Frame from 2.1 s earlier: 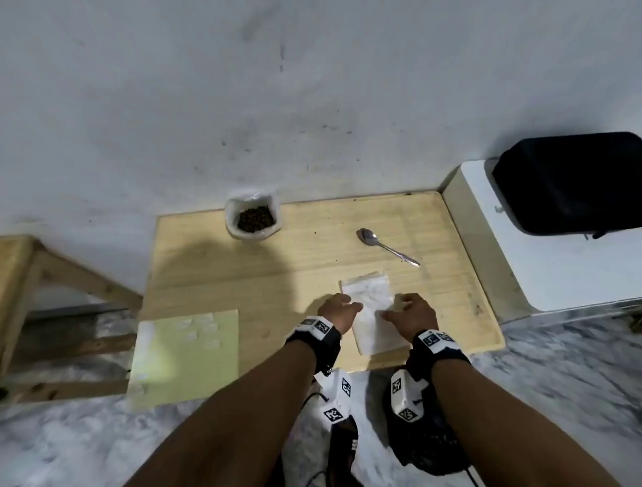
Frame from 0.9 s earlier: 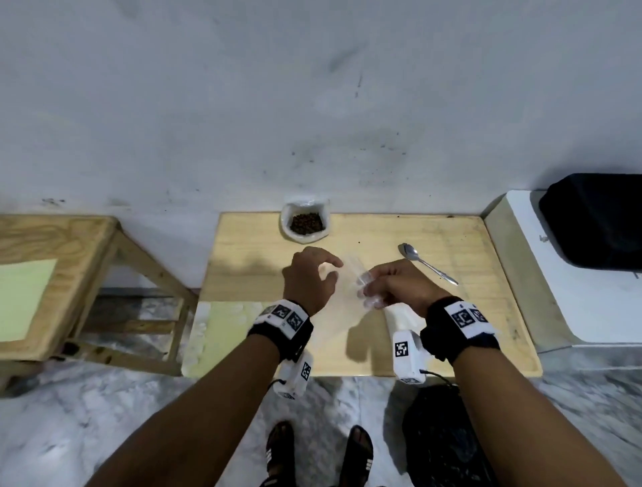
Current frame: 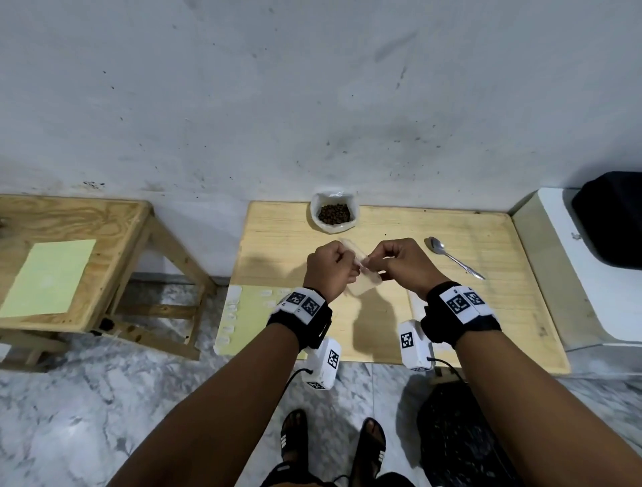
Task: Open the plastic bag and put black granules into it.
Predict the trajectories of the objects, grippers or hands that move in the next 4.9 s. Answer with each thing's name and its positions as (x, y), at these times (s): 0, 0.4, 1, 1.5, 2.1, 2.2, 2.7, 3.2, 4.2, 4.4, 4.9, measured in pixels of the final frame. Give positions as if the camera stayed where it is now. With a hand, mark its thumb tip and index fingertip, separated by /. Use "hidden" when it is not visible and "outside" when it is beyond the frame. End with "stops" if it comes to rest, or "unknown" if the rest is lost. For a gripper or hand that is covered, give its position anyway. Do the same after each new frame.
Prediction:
clear plastic zip bag: (358, 268) (358, 271) (348, 270) (343, 259) (399, 231) (405, 228) (408, 222) (356, 215) (321, 218) (322, 218) (318, 221)
metal spoon: (450, 257) (450, 257) (450, 257) (450, 257) (449, 250) (449, 252) (448, 252) (429, 210) (361, 201) (357, 208) (357, 211)
left hand: (348, 256)/(348, 267) (378, 274)/(352, 248) (361, 294)/(348, 246) (348, 278)/(339, 239) (407, 247)/(394, 216) (413, 245)/(400, 214) (416, 236)/(403, 208) (367, 226)/(350, 201) (330, 226)/(313, 205) (330, 226)/(315, 206) (326, 226)/(308, 213)
right hand: (366, 263)/(372, 269) (378, 258)/(386, 252) (372, 263)/(362, 261) (377, 252)/(378, 249) (459, 259)/(464, 256) (463, 258)/(466, 255) (469, 261)/(468, 267) (444, 214)/(446, 214) (369, 196)/(376, 200) (364, 203)/(370, 206) (362, 210)/(366, 212)

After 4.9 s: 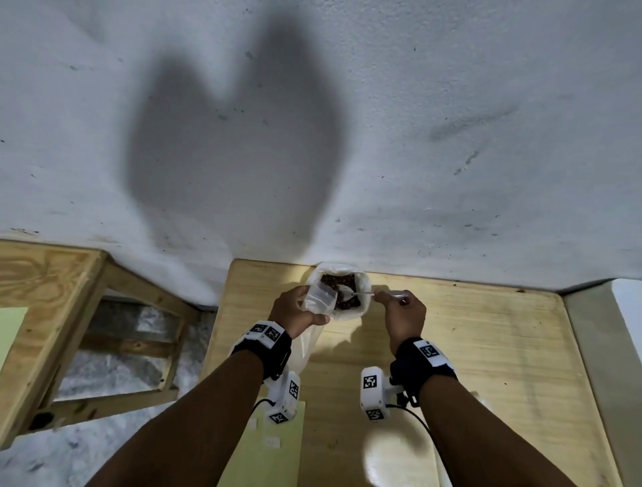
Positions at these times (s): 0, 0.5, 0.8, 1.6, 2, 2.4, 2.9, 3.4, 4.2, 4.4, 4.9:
metal spoon: (369, 293) (383, 282) (369, 281) (376, 285) (365, 295) (375, 290) (370, 286) (378, 284) (368, 288) (376, 288) (375, 307)
left hand: (328, 318)/(305, 286) (329, 326)/(311, 290) (330, 326)/(312, 287) (328, 323)/(309, 284) (329, 325)/(312, 285) (326, 326)/(310, 285) (330, 327)/(314, 285) (329, 323)/(312, 284) (326, 327)/(311, 284) (327, 330)/(312, 286) (331, 338)/(312, 291)
right hand: (376, 296)/(382, 300) (399, 277)/(405, 285) (375, 279)/(388, 285) (375, 286)/(384, 298) (364, 296)/(375, 305) (385, 292)/(393, 296) (375, 281)/(395, 290) (389, 281)/(402, 292) (372, 290)/(389, 300) (384, 291)/(400, 299) (384, 300)/(407, 315)

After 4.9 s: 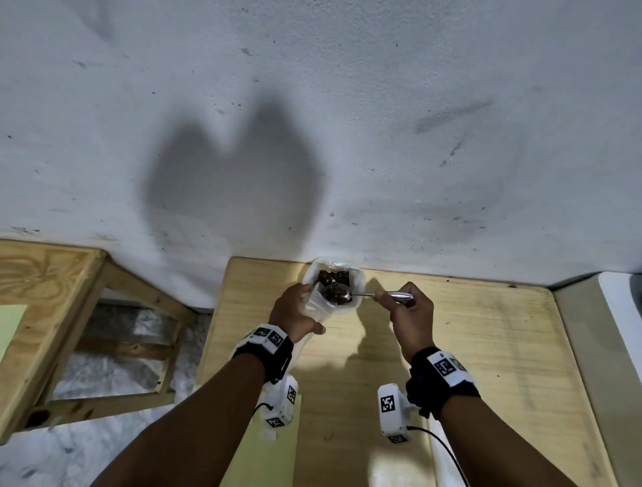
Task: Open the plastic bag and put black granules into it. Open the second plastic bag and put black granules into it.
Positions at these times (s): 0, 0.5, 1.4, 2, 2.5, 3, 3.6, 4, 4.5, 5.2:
clear plastic zip bag: (317, 307) (320, 309) (318, 293) (339, 297) (350, 298) (351, 293) (359, 289) (359, 308) (333, 406) (338, 438)
metal spoon: (367, 295) (367, 299) (363, 309) stops
left hand: (326, 331)/(308, 287) (329, 331)/(310, 288) (329, 320)/(305, 269) (323, 265)/(317, 272) (341, 263)/(333, 275) (333, 257)/(340, 267) (341, 293)/(340, 257) (338, 319)/(344, 290) (319, 415)/(319, 389) (349, 420)/(348, 412)
right hand: (378, 292)/(400, 306) (375, 302)/(392, 313) (374, 284)/(379, 275) (373, 267)/(372, 260) (365, 269)/(374, 279) (380, 267)/(388, 277) (378, 294)/(378, 268) (378, 313)/(376, 289) (344, 422)/(343, 387) (411, 437)/(398, 432)

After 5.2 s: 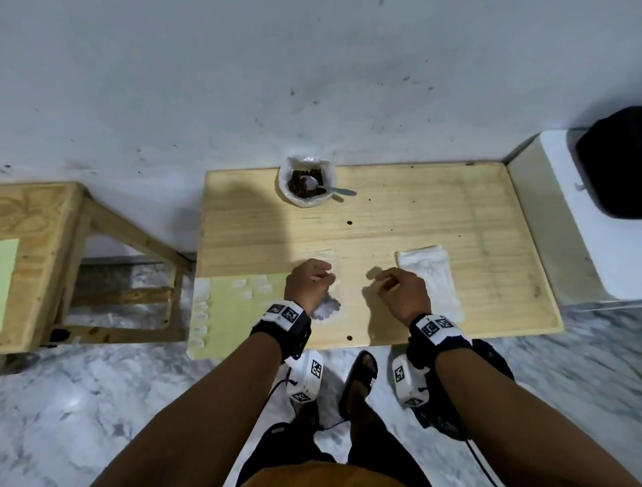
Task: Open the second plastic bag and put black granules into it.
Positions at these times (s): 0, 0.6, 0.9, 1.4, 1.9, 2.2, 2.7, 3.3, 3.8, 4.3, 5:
clear plastic zip bag: (431, 282) (431, 285) (433, 283) (435, 269) (382, 236) (332, 212) (291, 191) (305, 159) (308, 166) (290, 178) (289, 179)
left hand: (332, 276)/(331, 269) (417, 277)/(416, 273) (415, 276)/(412, 271) (409, 257)/(416, 251) (371, 218)/(367, 218) (335, 200)/(328, 222) (284, 181)/(279, 198) (330, 173)/(298, 150) (316, 197)/(300, 134) (306, 198)/(290, 174) (308, 190)/(299, 186)
right hand: (386, 283)/(375, 281) (436, 287)/(450, 274) (448, 280)/(455, 276) (449, 269)/(454, 257) (397, 243)/(401, 239) (336, 222)/(341, 218) (302, 190)/(309, 189) (328, 165)/(331, 157) (328, 169)/(312, 164) (338, 163)/(331, 161) (341, 179)/(348, 183)

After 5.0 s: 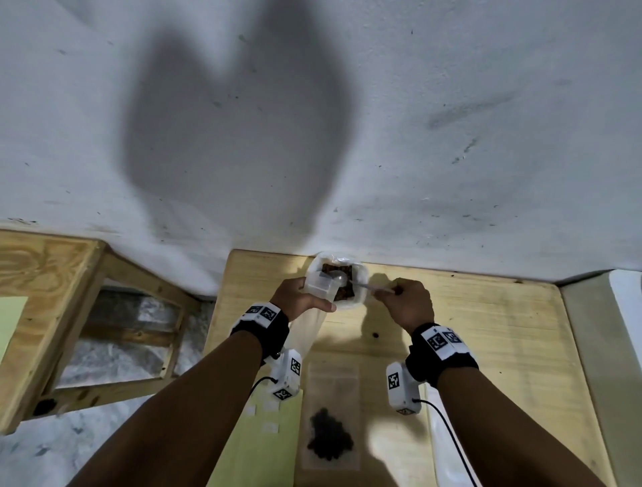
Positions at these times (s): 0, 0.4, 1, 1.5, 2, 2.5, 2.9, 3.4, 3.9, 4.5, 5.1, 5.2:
metal spoon: (363, 284) (369, 273) (360, 285) (372, 281) (359, 270) (365, 286) (361, 287) (370, 276) (370, 275) (358, 283) (372, 288) (370, 290)
left hand: (337, 310)/(327, 293) (330, 314)/(315, 291) (329, 320)/(309, 284) (326, 324)/(308, 282) (329, 319)/(310, 286) (329, 317)/(312, 286) (327, 319)/(312, 287) (324, 325)/(311, 283) (327, 319)/(308, 283) (322, 325)/(313, 283) (322, 326)/(308, 280) (323, 327)/(308, 279)
right hand: (375, 292)/(382, 298) (382, 277)/(390, 284) (366, 289)/(377, 294) (393, 283)/(405, 290) (375, 270)/(391, 275) (378, 285)/(385, 291) (371, 290)/(381, 294) (390, 276)/(401, 281) (386, 276)/(397, 283) (367, 290)/(377, 294) (390, 289)/(407, 298) (389, 294)/(407, 302)

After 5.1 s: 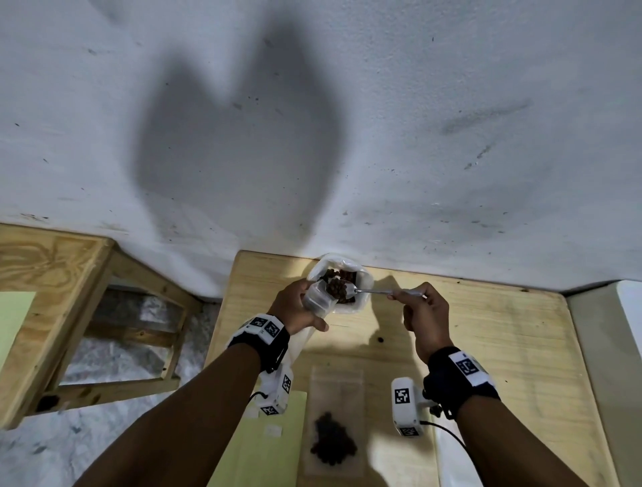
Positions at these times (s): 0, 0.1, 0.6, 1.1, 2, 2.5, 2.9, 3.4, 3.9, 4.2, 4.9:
clear plastic zip bag: (317, 302) (317, 303) (318, 306) (318, 302) (334, 290) (343, 295) (349, 286) (345, 285) (346, 368) (343, 423) (338, 442)
left hand: (328, 329)/(315, 283) (328, 330)/(314, 281) (330, 332)/(316, 283) (332, 330)/(314, 281) (354, 305)/(323, 248) (339, 261)/(339, 267) (335, 255)/(339, 260) (322, 247)/(327, 252) (318, 352)/(326, 330) (316, 414)/(326, 390) (312, 445)/(321, 413)
right hand: (397, 294)/(414, 303) (396, 298)/(414, 306) (392, 307)/(410, 317) (405, 290)/(415, 297) (351, 275)/(351, 275) (359, 270)/(367, 273) (368, 263)/(383, 277) (364, 291)/(373, 285) (368, 370)/(366, 342) (364, 432)/(359, 400) (356, 466)/(350, 423)

